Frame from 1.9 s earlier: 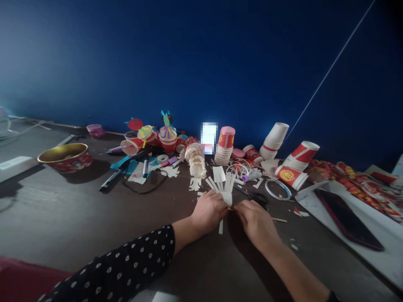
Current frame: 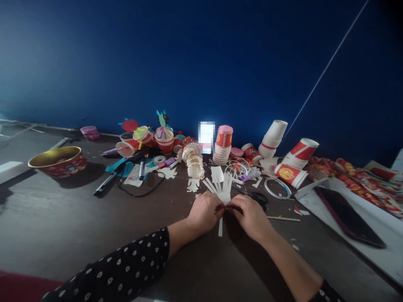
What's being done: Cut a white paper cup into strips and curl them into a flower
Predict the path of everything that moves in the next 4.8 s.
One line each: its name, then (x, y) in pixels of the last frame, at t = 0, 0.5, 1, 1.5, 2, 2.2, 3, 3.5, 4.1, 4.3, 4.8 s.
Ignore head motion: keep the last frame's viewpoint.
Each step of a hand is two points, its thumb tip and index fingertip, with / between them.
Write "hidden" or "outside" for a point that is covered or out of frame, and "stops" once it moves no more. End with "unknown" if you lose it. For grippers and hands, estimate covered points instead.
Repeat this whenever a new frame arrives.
thin wooden stick: (270, 217) (270, 217) (270, 217) (270, 217) (270, 217) (270, 217) (267, 218) (263, 220) (263, 221) (266, 222) (260, 226)
left hand: (222, 209)/(222, 211) (221, 209)/(222, 211) (220, 209)/(221, 211) (220, 209)/(222, 210) (220, 212)/(223, 210) (219, 211)/(222, 210) (222, 224)/(223, 216) (233, 236)/(226, 220) (232, 236)/(228, 227) stops
right hand: (231, 208)/(225, 209) (232, 207)/(222, 202) (231, 207)/(223, 208) (230, 205)/(221, 205) (231, 208)/(222, 201) (232, 208)/(222, 201) (246, 216)/(247, 218) (243, 216)/(247, 225) (243, 219)/(247, 228) (244, 219)/(248, 226) (240, 224)/(240, 230)

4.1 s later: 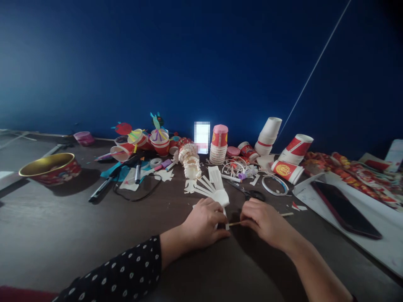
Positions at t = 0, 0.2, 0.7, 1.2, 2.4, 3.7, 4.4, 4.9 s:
thin wooden stick: (261, 219) (264, 220) (258, 224) (260, 229) (261, 230) stops
left hand: (231, 236)/(226, 227) (230, 234)/(225, 227) (231, 234)/(225, 227) (226, 232)/(224, 231) (224, 228)/(225, 228) (220, 231)/(222, 229) (221, 231)/(224, 228) (223, 235)/(228, 236)
right hand: (241, 218)/(245, 226) (243, 217)/(247, 225) (238, 223)/(238, 229) (238, 226)/(238, 232) (234, 228)/(229, 230) (232, 229)/(228, 234) stops

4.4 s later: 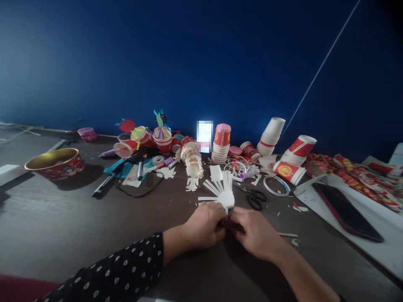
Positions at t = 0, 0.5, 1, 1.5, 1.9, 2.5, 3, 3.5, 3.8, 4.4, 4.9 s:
thin wooden stick: (262, 231) (261, 232) (260, 229) (259, 228) (259, 227) (257, 225) (256, 223) (256, 222) (256, 222) (255, 221) (254, 218)
left hand: (221, 229)/(225, 227) (224, 233)/(229, 235) (222, 231)/(226, 229) (224, 228)/(224, 233) (225, 229)/(224, 233) (217, 230)/(225, 223) (226, 225)/(225, 229) (225, 223)/(225, 230) (225, 223)/(226, 230) (213, 223)/(226, 217) (215, 217)/(226, 214)
right hand: (233, 228)/(231, 233) (232, 230)/(228, 234) (233, 227)/(229, 233) (238, 228)/(231, 232) (239, 234)/(229, 237) (237, 233)/(229, 233) (238, 230)/(227, 227) (258, 243)/(232, 221) (261, 250)/(235, 227) (254, 241)/(235, 222) (247, 234)/(233, 217)

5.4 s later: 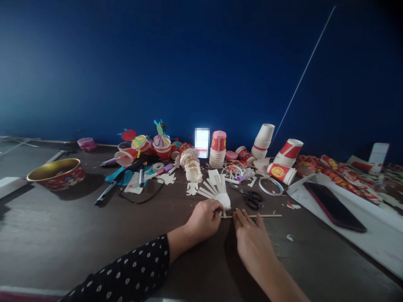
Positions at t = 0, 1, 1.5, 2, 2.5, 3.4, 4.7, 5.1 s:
left hand: (214, 215)/(224, 213) (222, 214)/(224, 220) (222, 214)/(223, 221) (210, 215)/(219, 212) (217, 212)/(222, 213) (219, 209)/(222, 214) (222, 209)/(223, 214) (225, 210)/(224, 214)
right hand: (243, 228)/(232, 214) (239, 222)/(231, 209) (242, 228)/(232, 213) (240, 225)/(232, 210) (241, 223)/(231, 210) (241, 222)/(231, 209) (240, 221)/(231, 208) (239, 210)/(231, 211)

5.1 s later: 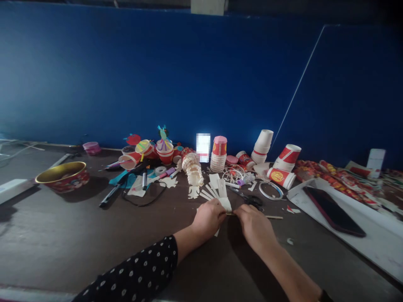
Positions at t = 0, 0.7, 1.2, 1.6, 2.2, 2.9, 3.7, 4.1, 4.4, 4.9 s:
thin wooden stick: (254, 216) (272, 219) stops
right hand: (240, 214)/(232, 215) (230, 208)/(221, 206) (231, 214)/(223, 216) (233, 213)/(227, 214) (231, 212)/(224, 215) (231, 211)/(227, 216) (230, 212)/(223, 214) stops

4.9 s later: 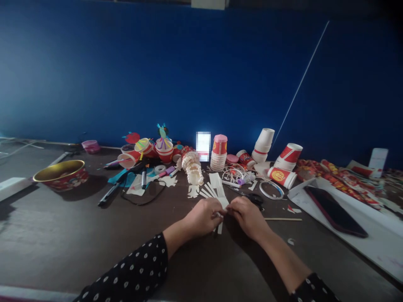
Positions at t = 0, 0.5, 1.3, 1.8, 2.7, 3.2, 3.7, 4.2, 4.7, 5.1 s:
thin wooden stick: (272, 219) (272, 219) (258, 226) (252, 227) (254, 233) stops
left hand: (220, 218)/(225, 218) (213, 240)/(219, 226) (219, 232)/(220, 234) (225, 232)/(221, 231) (219, 231)/(220, 235) stops
right hand: (230, 209)/(225, 212) (247, 206)/(244, 203) (236, 220)/(235, 226) (229, 227)/(229, 234) (227, 229)/(226, 235) (231, 230)/(228, 234) (231, 239)/(225, 244) (231, 237)/(223, 240) (232, 235)/(223, 238) (235, 235)/(222, 232)

